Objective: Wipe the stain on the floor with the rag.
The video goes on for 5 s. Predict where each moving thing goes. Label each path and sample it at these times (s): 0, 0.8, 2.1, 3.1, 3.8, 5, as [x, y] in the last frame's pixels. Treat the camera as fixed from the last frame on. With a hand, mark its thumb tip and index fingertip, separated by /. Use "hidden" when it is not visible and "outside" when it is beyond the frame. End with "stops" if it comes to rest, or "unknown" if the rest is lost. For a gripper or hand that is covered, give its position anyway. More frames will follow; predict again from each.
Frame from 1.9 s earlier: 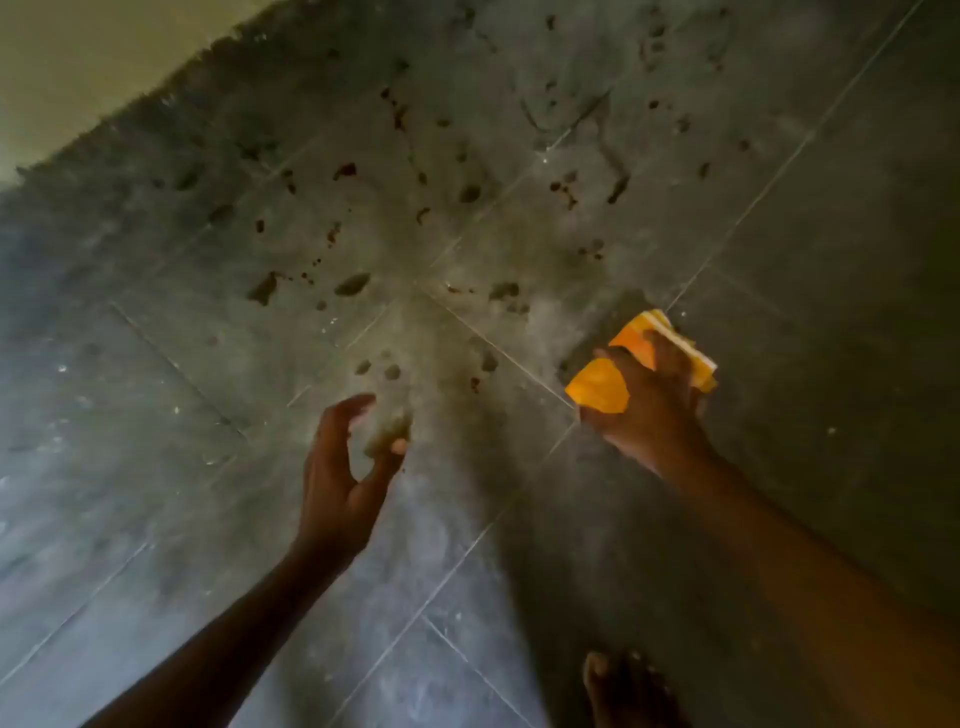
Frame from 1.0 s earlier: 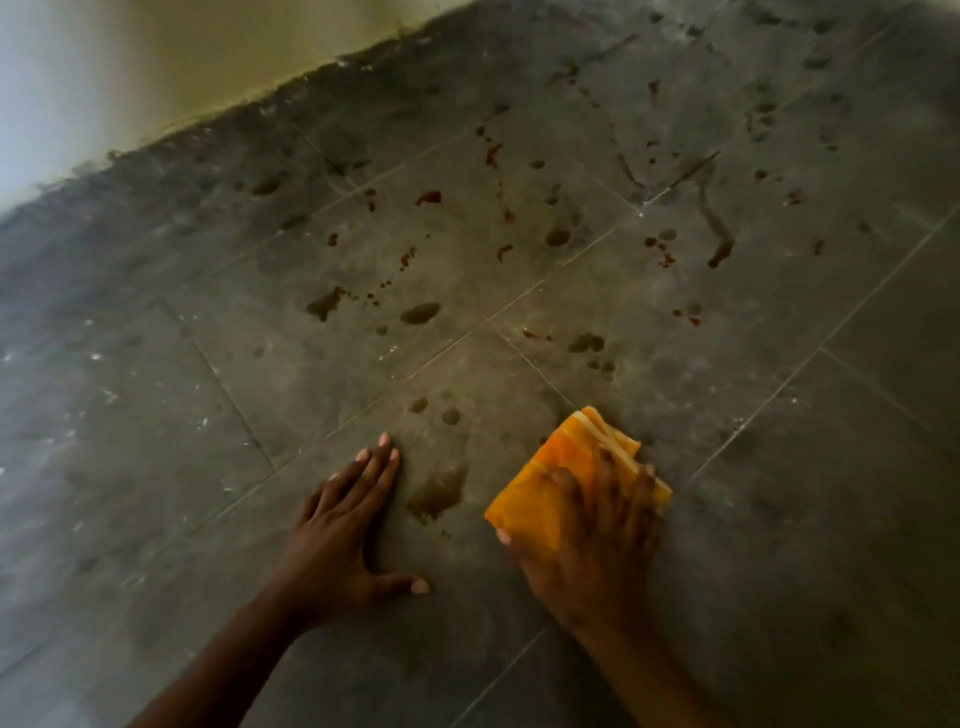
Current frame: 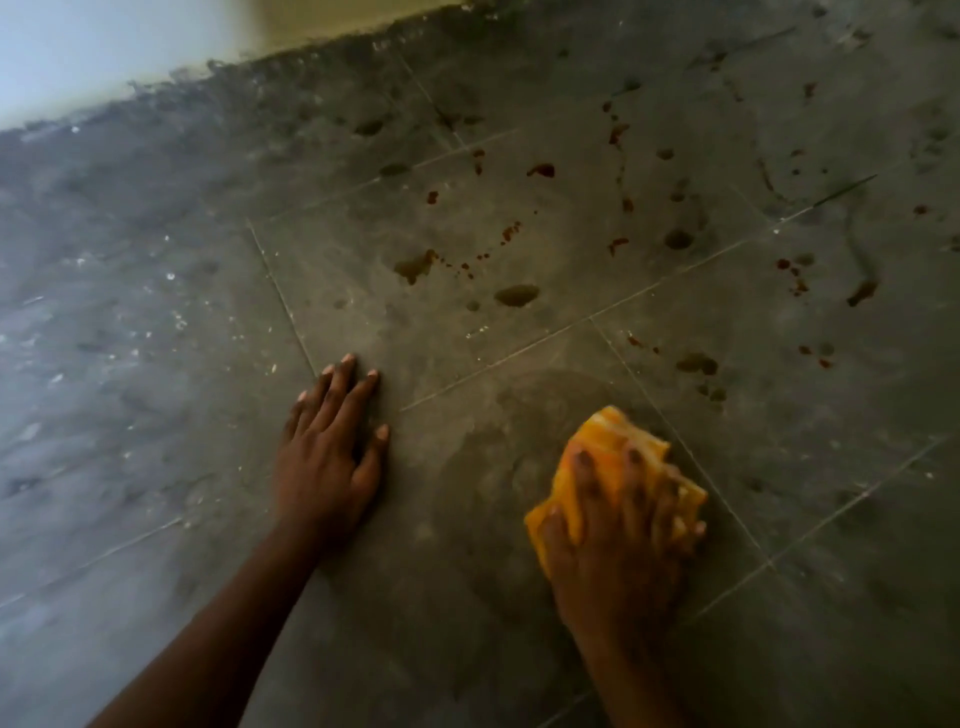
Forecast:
orange folded rag: [612, 491] [512, 422] [450, 245] [398, 204] [420, 180] [276, 81]
left hand: [381, 425]/[370, 367] [370, 402]/[341, 348] [325, 352]/[290, 310] [325, 362]/[295, 321] [279, 223]/[254, 193] [276, 234]/[254, 201]
right hand: [549, 515]/[580, 456] [445, 468]/[471, 398] [379, 263]/[422, 227] [338, 233]/[373, 195] [382, 219]/[398, 172] [238, 120]/[249, 84]

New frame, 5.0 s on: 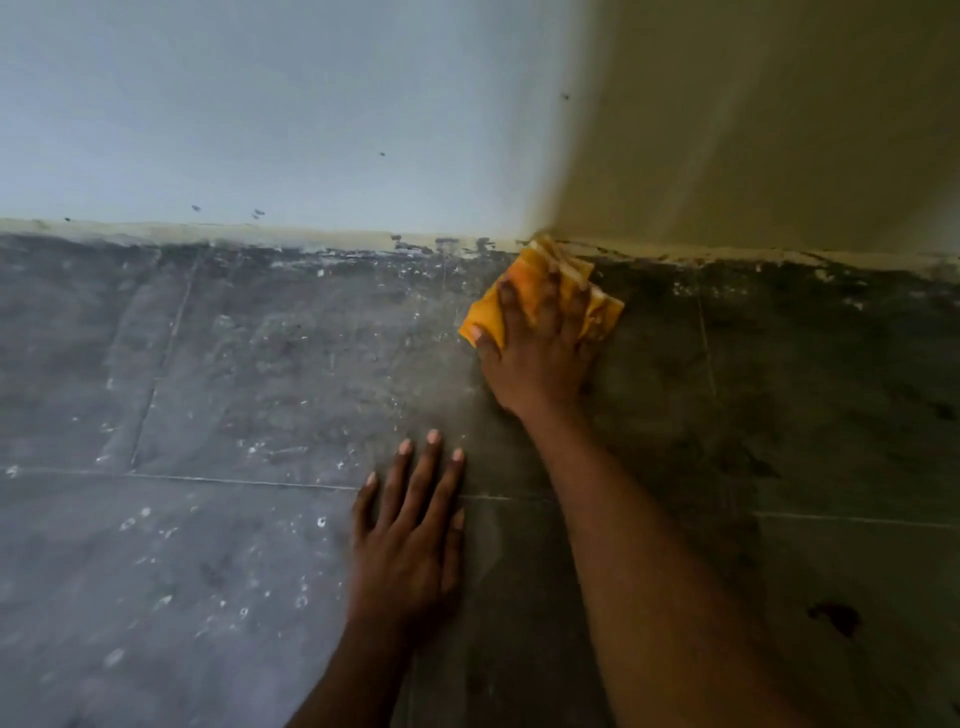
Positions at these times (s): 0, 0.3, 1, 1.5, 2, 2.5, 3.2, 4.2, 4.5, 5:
orange folded rag: [542, 300] [727, 328] [676, 376] [743, 521] [836, 673] outside outside outside outside outside
left hand: [451, 514]/[448, 452] [451, 518]/[446, 454] [458, 517]/[451, 452] [461, 524]/[452, 459] outside/[611, 646] outside outside outside outside outside
right hand: [478, 331]/[511, 285] [663, 322]/[716, 302] [614, 404]/[639, 356] [686, 564]/[705, 498] [765, 708]/[785, 627] outside outside outside outside outside

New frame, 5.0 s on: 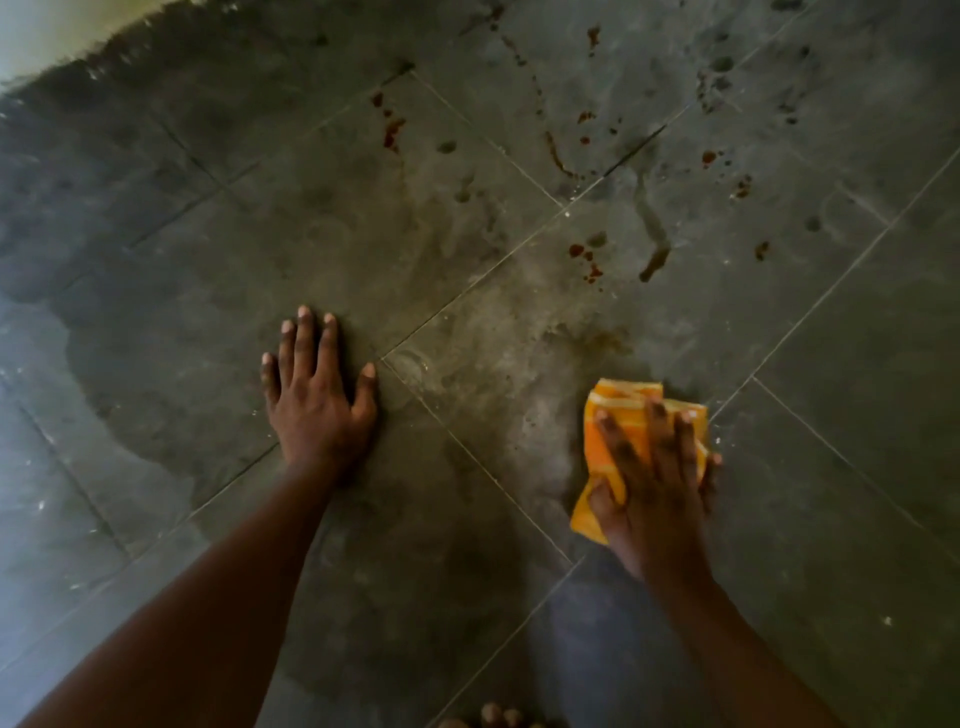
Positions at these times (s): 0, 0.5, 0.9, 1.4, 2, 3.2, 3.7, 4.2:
orange folded rag: [641, 455] [684, 419] [657, 403] [648, 345] [573, 243] [427, 167] [401, 143] [427, 141]
left hand: [367, 365]/[323, 316] [371, 364]/[325, 315] [352, 318]/[325, 280] [345, 312]/[316, 268] [346, 320]/[318, 275] [303, 244]/[271, 203] stops
right hand: [601, 486]/[611, 417] [626, 432]/[656, 376] [601, 423]/[636, 366] [595, 360]/[638, 315] [502, 230]/[552, 204] [386, 200]/[398, 146] [359, 179]/[371, 135] [390, 176]/[393, 130]

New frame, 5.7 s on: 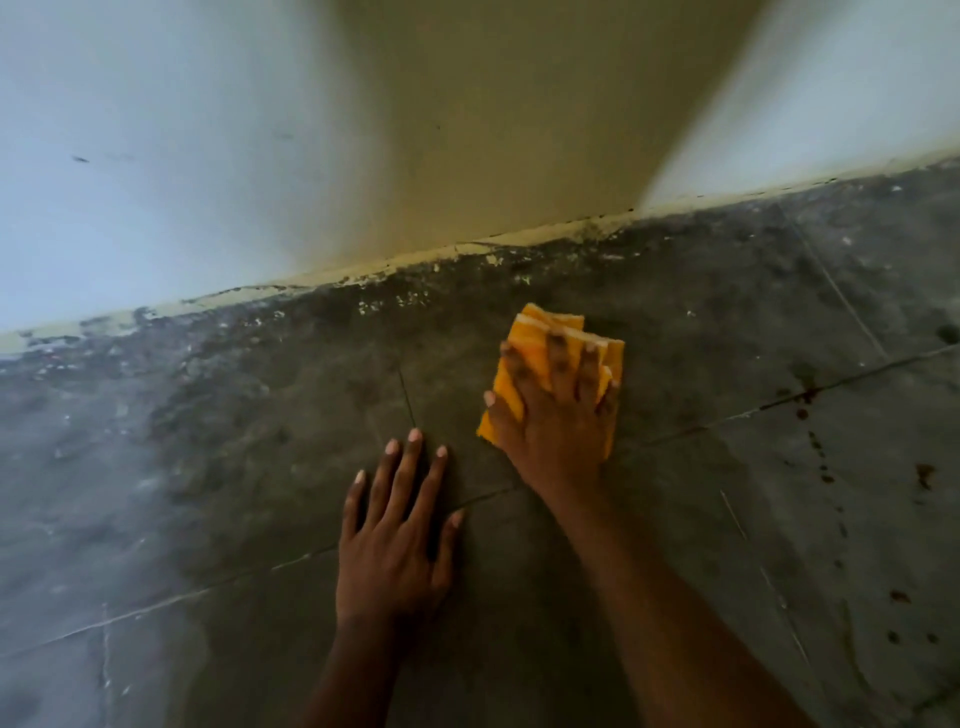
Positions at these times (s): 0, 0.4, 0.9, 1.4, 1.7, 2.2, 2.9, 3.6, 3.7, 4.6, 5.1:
orange folded rag: [555, 380] [554, 312] [553, 280] [561, 277] [649, 289] [667, 307] [651, 260] [713, 335] [774, 334] [825, 426] [858, 430]
left hand: [451, 515]/[435, 452] [452, 513]/[436, 450] [452, 514]/[434, 451] [449, 516]/[433, 453] [451, 514]/[435, 452] [463, 447]/[467, 399] [540, 361]/[531, 310] [539, 358]/[528, 306] [538, 359]/[529, 307] [607, 457]/[578, 394] [660, 482]/[641, 419]
right hand: [493, 402]/[515, 352] [494, 322]/[521, 282] [491, 279]/[522, 249] [500, 270]/[527, 249] [600, 288]/[631, 266] [626, 308]/[646, 277] [604, 249]/[638, 222] [670, 352]/[696, 313] [724, 330]/[758, 305] [774, 398]/[801, 382] [797, 407]/[826, 392]

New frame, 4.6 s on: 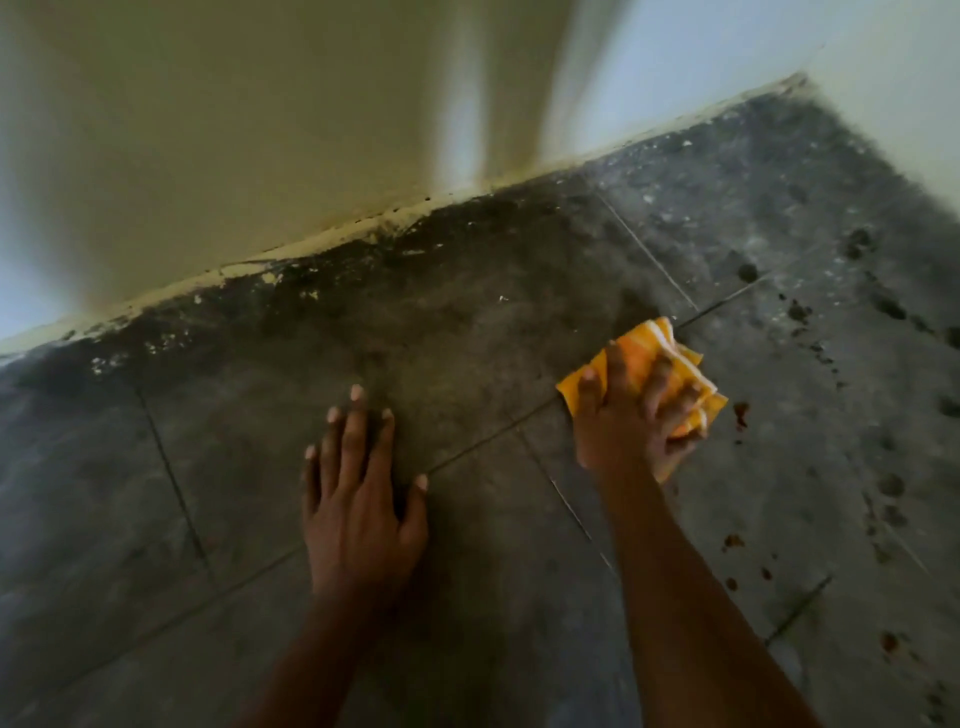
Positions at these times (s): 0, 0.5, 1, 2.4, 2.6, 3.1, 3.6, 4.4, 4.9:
orange folded rag: [643, 390] [676, 386] [710, 437] [770, 644] [763, 634] [756, 628] outside [874, 727] outside
left hand: [420, 479]/[385, 414] [485, 491]/[457, 426] [490, 488]/[462, 424] outside/[526, 633] [541, 727]/[521, 628] [544, 724]/[527, 626] outside/[536, 638] outside/[622, 673] outside/[683, 666]
right hand: [592, 372]/[619, 349] [618, 376]/[647, 353] [639, 431]/[664, 400] [685, 680]/[704, 593] [686, 688]/[700, 606] [714, 699]/[706, 632] outside outside/[801, 680] outside

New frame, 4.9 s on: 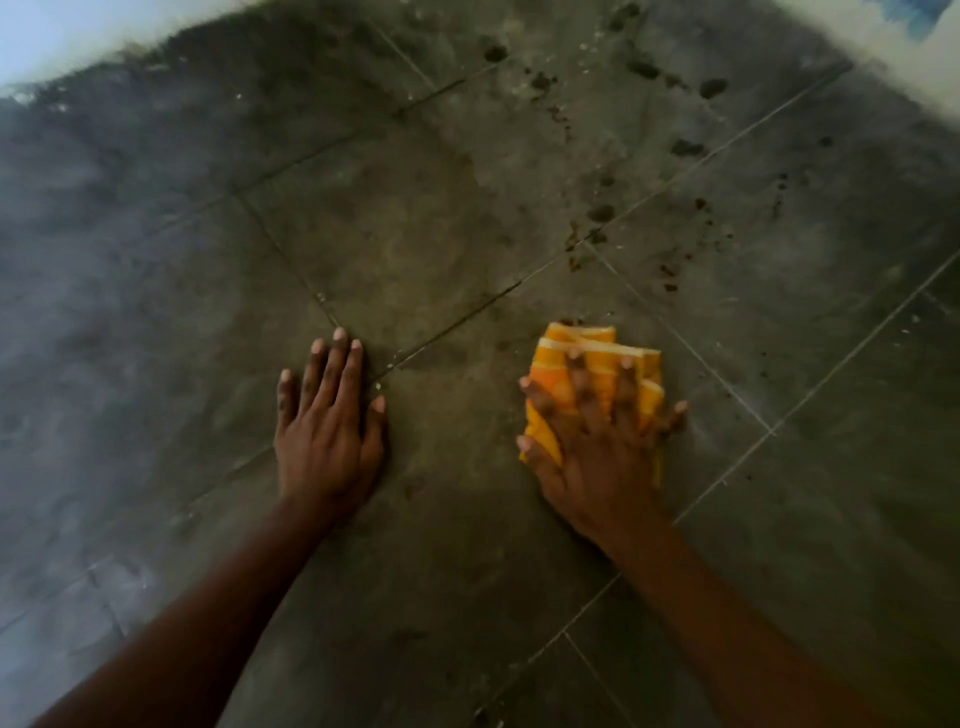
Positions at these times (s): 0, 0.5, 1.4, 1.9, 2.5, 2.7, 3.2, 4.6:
orange folded rag: [593, 402] [606, 364] [638, 368] [710, 392] [719, 395] [649, 459] [644, 419] [621, 336]
left hand: [380, 396]/[353, 341] [416, 383]/[391, 325] [414, 379]/[389, 321] [414, 383]/[389, 326] [413, 384]/[389, 329] [414, 383]/[390, 328] [414, 383]/[391, 328] [492, 364]/[473, 312]
right hand: [528, 439]/[537, 376] [537, 384]/[565, 330] [569, 386]/[597, 336] [640, 419]/[663, 366] [646, 413]/[670, 360] [600, 517]/[597, 452] [591, 484]/[597, 413] [560, 377]/[579, 318]

